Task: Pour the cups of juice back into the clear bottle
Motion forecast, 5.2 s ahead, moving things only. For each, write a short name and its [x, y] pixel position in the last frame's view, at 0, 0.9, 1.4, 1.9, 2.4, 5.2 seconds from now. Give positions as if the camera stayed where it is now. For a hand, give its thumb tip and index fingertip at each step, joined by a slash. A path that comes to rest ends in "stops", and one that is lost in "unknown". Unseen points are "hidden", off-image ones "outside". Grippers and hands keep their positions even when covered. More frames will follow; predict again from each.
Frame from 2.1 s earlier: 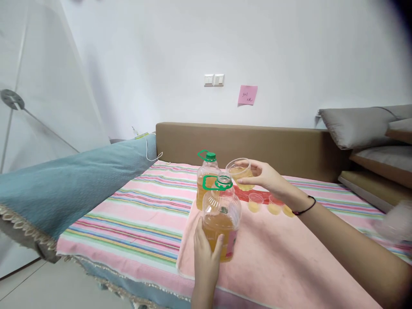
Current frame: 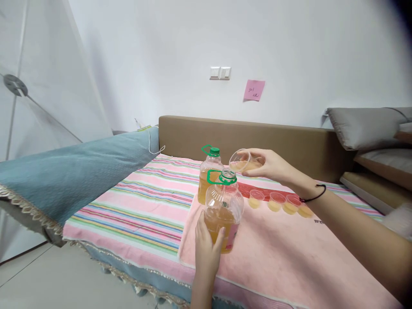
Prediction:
clear plastic cup: [246, 162] [245, 161] [243, 161] [242, 158] [233, 159] [408, 211]
right hand: [245, 173]/[235, 158] [243, 172]/[235, 157] [246, 170]/[235, 155] [246, 168]/[230, 155] [236, 159]/[218, 159] [405, 222]/outside

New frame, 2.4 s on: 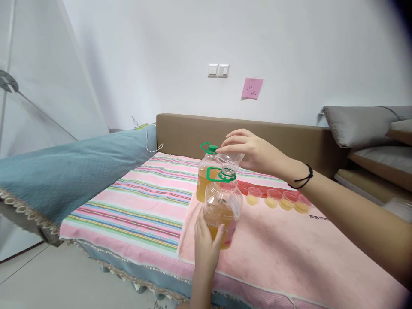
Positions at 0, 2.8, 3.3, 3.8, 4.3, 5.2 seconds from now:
clear plastic cup: [232, 156] [397, 205] outside [386, 208] [384, 210] [370, 211]
right hand: [234, 156]/[216, 156] [394, 216]/[402, 213] [398, 220]/[383, 232] outside outside outside

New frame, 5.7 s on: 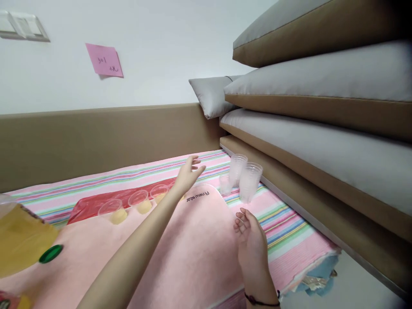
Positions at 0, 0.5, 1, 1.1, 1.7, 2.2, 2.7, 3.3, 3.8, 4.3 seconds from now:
clear plastic cup: [178, 190] [180, 190] [187, 195] [191, 203] [196, 224] [198, 220] [194, 219] [168, 243] [171, 243] [167, 244]
clear plastic cup: [114, 212] [114, 212] [114, 212] [114, 212] [114, 212] [113, 217] [110, 224] [132, 275] stops
left hand: [205, 166]/[200, 158] [184, 198]/[181, 178] [190, 197]/[190, 171] [195, 205]/[196, 173] [146, 204]/[137, 183] [119, 223]/[97, 214] [118, 226]/[93, 213] [139, 291]/[124, 246] [136, 302]/[122, 253] [134, 297]/[123, 255]
right hand: [244, 211]/[244, 210] [229, 212]/[229, 213] [212, 213]/[214, 210] [199, 221]/[209, 207] [173, 246]/[188, 220] [176, 242]/[190, 217] [168, 239]/[185, 214] [150, 263]/[157, 233] [163, 256]/[160, 230] [166, 257]/[155, 231]

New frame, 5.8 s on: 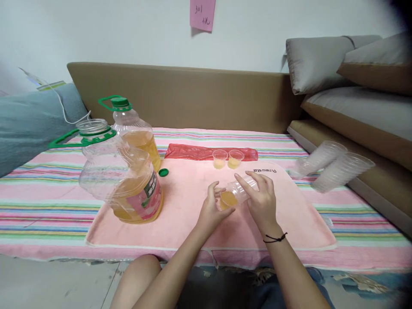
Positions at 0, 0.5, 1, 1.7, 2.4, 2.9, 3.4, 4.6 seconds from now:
clear plastic cup: [242, 189] [243, 188] [247, 188] [238, 190] [231, 180] [231, 181] [233, 181] [249, 189]
left hand: [235, 210]/[219, 183] [237, 208]/[219, 181] [236, 208]/[219, 182] [243, 213]/[223, 182] [234, 200]/[216, 182] [234, 201]/[215, 182] [236, 202]/[216, 182] [237, 212]/[219, 180]
right hand: [253, 187]/[234, 174] [260, 193]/[244, 170] [263, 194]/[249, 170] [254, 190]/[241, 177] [252, 184]/[246, 182] [252, 187]/[242, 186] [258, 185]/[244, 182] [263, 189]/[263, 180]

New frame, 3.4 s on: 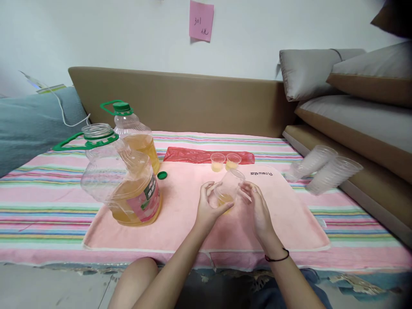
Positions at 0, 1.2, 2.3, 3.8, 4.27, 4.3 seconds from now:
clear plastic cup: [230, 184] [246, 191] [280, 172] [293, 156] stops
clear plastic cup: [225, 206] [226, 201] [225, 198] stops
left hand: [233, 204]/[214, 185] [234, 214]/[217, 183] [254, 200]/[256, 183] [310, 162]/[289, 138] [312, 159]/[294, 136] [312, 159]/[294, 136]
right hand: [254, 187]/[241, 185] [260, 191]/[259, 183] [297, 183]/[290, 178] [350, 189]/[336, 183] [346, 195]/[333, 184] [347, 196]/[333, 184]

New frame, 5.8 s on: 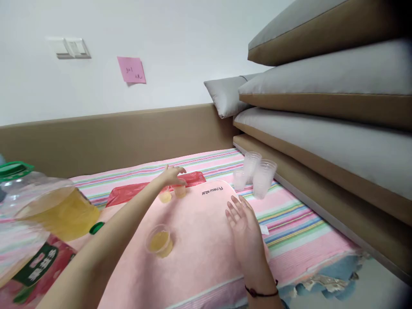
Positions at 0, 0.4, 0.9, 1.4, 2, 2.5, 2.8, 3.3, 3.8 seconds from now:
clear plastic cup: [180, 188] [181, 188] [192, 207] [196, 210] [199, 203] [186, 210] [170, 221] [165, 231] [161, 235]
clear plastic cup: [165, 195] [165, 195] [165, 195] [165, 195] [162, 196] [133, 232] [130, 258] [124, 270] [128, 270]
left hand: [188, 185]/[186, 175] [181, 191]/[185, 175] [184, 212]/[200, 181] [159, 184]/[152, 169] [170, 195]/[157, 185] [147, 232]/[134, 215] [138, 264]/[129, 240] [137, 275]/[131, 244] [138, 280]/[135, 248]
right hand: [243, 202]/[240, 197] [218, 202]/[218, 198] [184, 221]/[198, 199] [180, 224]/[192, 207] [183, 213]/[195, 198] [169, 224]/[183, 204] [158, 235]/[162, 214] [163, 238]/[153, 221] [165, 239]/[143, 227]

